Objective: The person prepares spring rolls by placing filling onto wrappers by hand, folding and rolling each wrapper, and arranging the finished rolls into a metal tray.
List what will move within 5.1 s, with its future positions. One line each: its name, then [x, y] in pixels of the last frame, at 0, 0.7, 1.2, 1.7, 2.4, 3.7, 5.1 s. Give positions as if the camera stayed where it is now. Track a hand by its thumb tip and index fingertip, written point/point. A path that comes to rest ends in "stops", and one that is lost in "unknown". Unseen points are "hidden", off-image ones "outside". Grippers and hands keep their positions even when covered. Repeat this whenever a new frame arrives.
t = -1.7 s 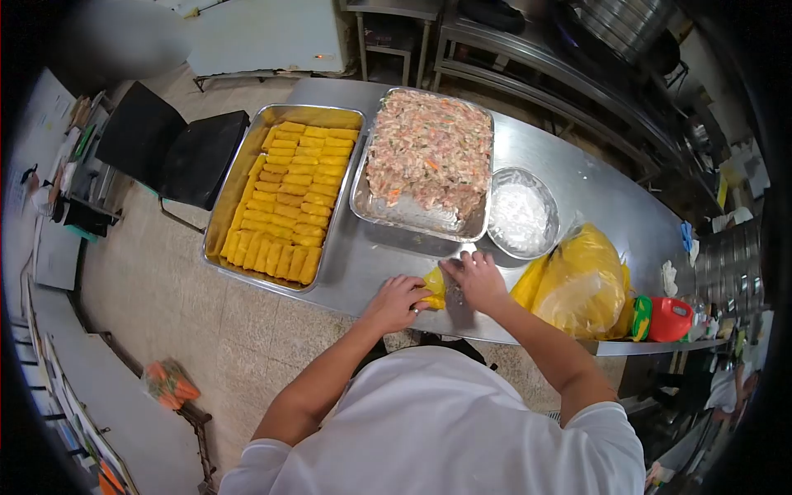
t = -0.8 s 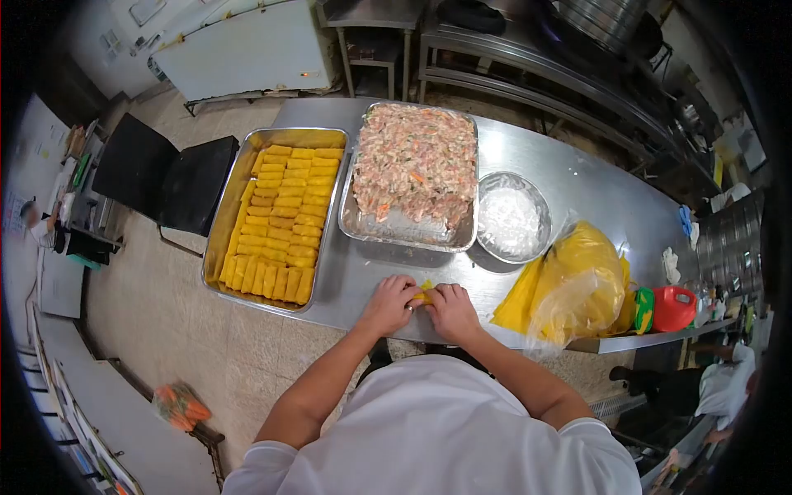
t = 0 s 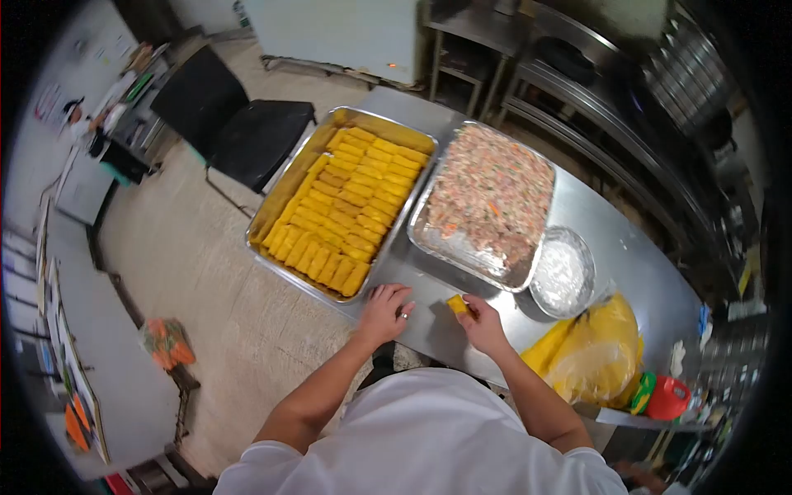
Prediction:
yellow spring roll: [458, 306] [269, 230] stops
right hand: [461, 315]/[461, 301] [275, 227]/[263, 221] [277, 222]/[273, 213] [414, 284]/[411, 274] [478, 341]/[474, 331] [348, 284]/[333, 277] [307, 248]/[296, 243]

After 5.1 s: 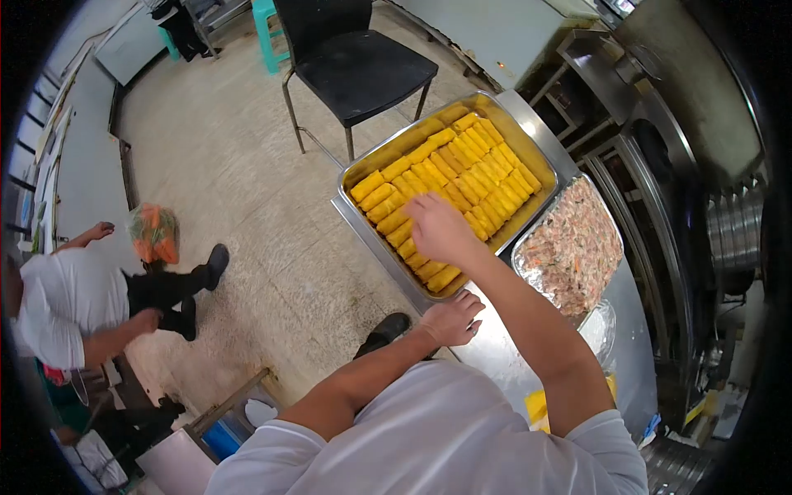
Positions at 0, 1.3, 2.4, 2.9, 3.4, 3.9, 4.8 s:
right hand: [419, 226]/[408, 215] [390, 183]/[380, 170] [410, 269]/[409, 240] [417, 239]/[414, 218] [416, 218]/[409, 204] [413, 213]/[406, 195] [507, 403]/[511, 395]

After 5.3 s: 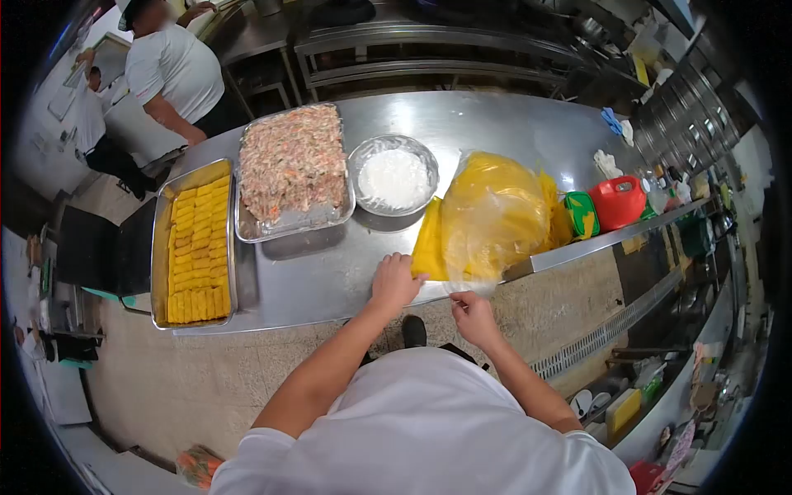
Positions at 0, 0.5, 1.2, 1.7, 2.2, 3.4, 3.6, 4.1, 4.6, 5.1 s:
yellow spring roll wrapper: [428, 247] [431, 248] [396, 256] [325, 282] [298, 274] [252, 270] stops
left hand: [417, 272]/[411, 268] [407, 261]/[404, 261] [355, 275]/[353, 269] [293, 263]/[282, 250] [296, 294]/[290, 277] [293, 291]/[284, 280] stops
right hand: [455, 306]/[453, 297] [472, 302]/[470, 294] [444, 276]/[441, 263] [421, 265]/[416, 250] [402, 271]/[398, 256] [301, 213]/[299, 209] [288, 209]/[284, 206] [290, 219]/[295, 216] [266, 231]/[266, 232] [265, 230]/[260, 232]

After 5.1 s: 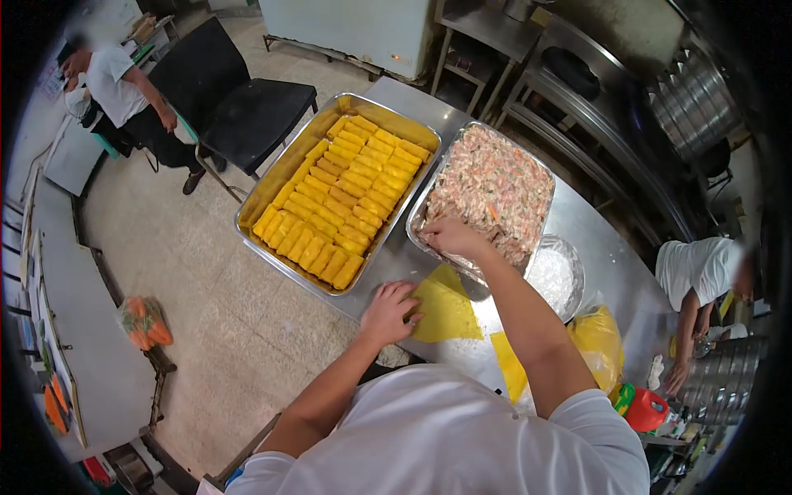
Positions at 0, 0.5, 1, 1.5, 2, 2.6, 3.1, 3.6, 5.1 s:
yellow spring roll wrapper: [443, 308] [443, 308] [443, 308] [443, 308] [443, 308] [444, 312] [441, 312] [443, 312] [433, 323]
portion of meat filling: [428, 236] [429, 234] [429, 319] [427, 319] [435, 318] stops
left hand: [419, 317]/[419, 303] [419, 317]/[418, 303] [407, 323]/[410, 305] [406, 324]/[408, 304] [408, 324]/[409, 305] [401, 317]/[394, 303] [394, 322]/[385, 318] [392, 321]/[387, 319] [401, 324]/[393, 322]
right hand: [433, 241]/[422, 234] [430, 234]/[424, 236] [427, 319]/[424, 317] [436, 327]/[429, 319] [454, 319]/[451, 311] [470, 317]/[471, 313] [467, 328]/[472, 323] [493, 273]/[493, 269] [462, 333]/[466, 334]

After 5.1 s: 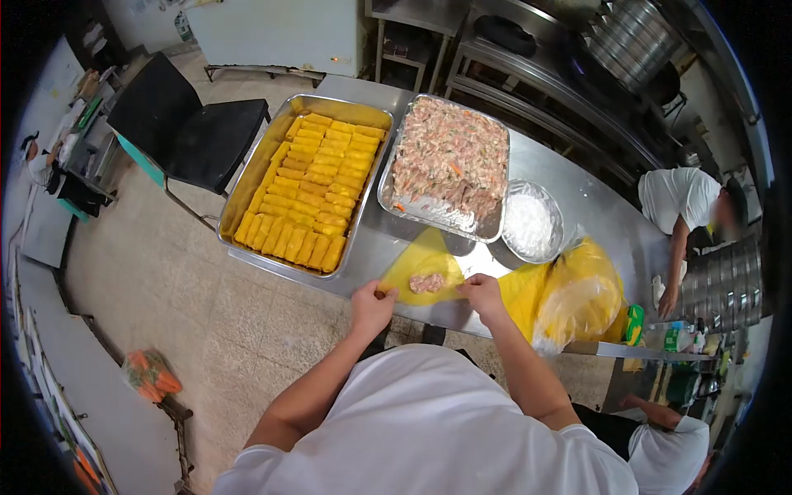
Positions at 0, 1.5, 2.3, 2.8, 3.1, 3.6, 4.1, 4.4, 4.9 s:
yellow spring roll wrapper: [424, 271] [437, 274] [434, 278] [435, 282] [434, 281] [436, 282] [439, 300] [438, 293] [438, 293]
left hand: [396, 292]/[387, 292] [427, 270]/[435, 255] [413, 289]/[433, 271] [410, 294]/[426, 271] [412, 298]/[428, 280] [434, 308]/[439, 272] [426, 319]/[438, 309] [431, 308]/[434, 298] [433, 308]/[436, 299]
right hand: [457, 288]/[461, 289] [451, 294]/[454, 291] [451, 301]/[451, 276] [455, 314]/[456, 276] [452, 300]/[452, 293] [449, 315]/[445, 297] [452, 321]/[445, 303] [448, 316]/[446, 301] [446, 313]/[445, 298]

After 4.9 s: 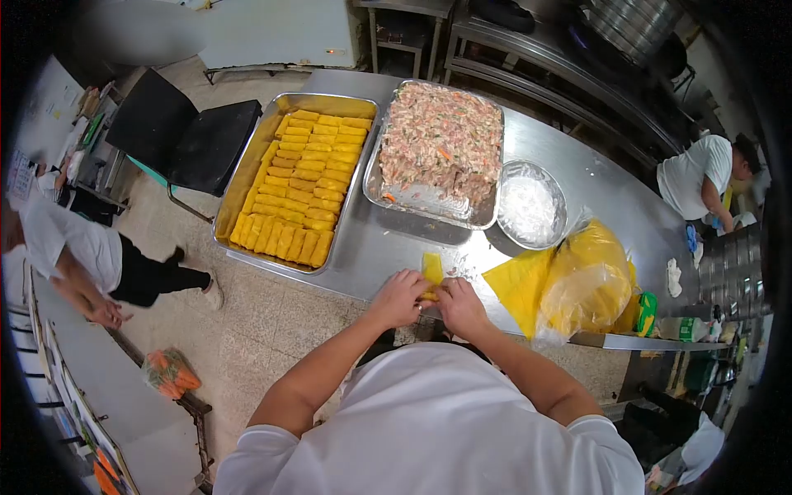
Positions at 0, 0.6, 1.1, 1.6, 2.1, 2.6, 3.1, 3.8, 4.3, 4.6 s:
yellow spring roll wrapper: [431, 285] [431, 280] [437, 280] [437, 280] [436, 281] [435, 282] [430, 278] [431, 254] [425, 253] [365, 309]
left hand: [425, 300]/[427, 290] [424, 292]/[429, 280] [428, 292]/[432, 278] [428, 291]/[432, 277] [427, 292]/[433, 276] [427, 292]/[432, 278] [424, 288]/[430, 275] [428, 260]/[432, 244] [397, 283]/[386, 269] [352, 338]/[343, 331]
right hand: [438, 305]/[437, 290] [439, 295]/[438, 285] [468, 270]/[468, 253] [535, 243]/[523, 239] [471, 275]/[452, 257] [461, 277]/[446, 260] [438, 291]/[436, 276] [439, 267]/[441, 246] [427, 262]/[425, 253] [368, 318]/[358, 312]

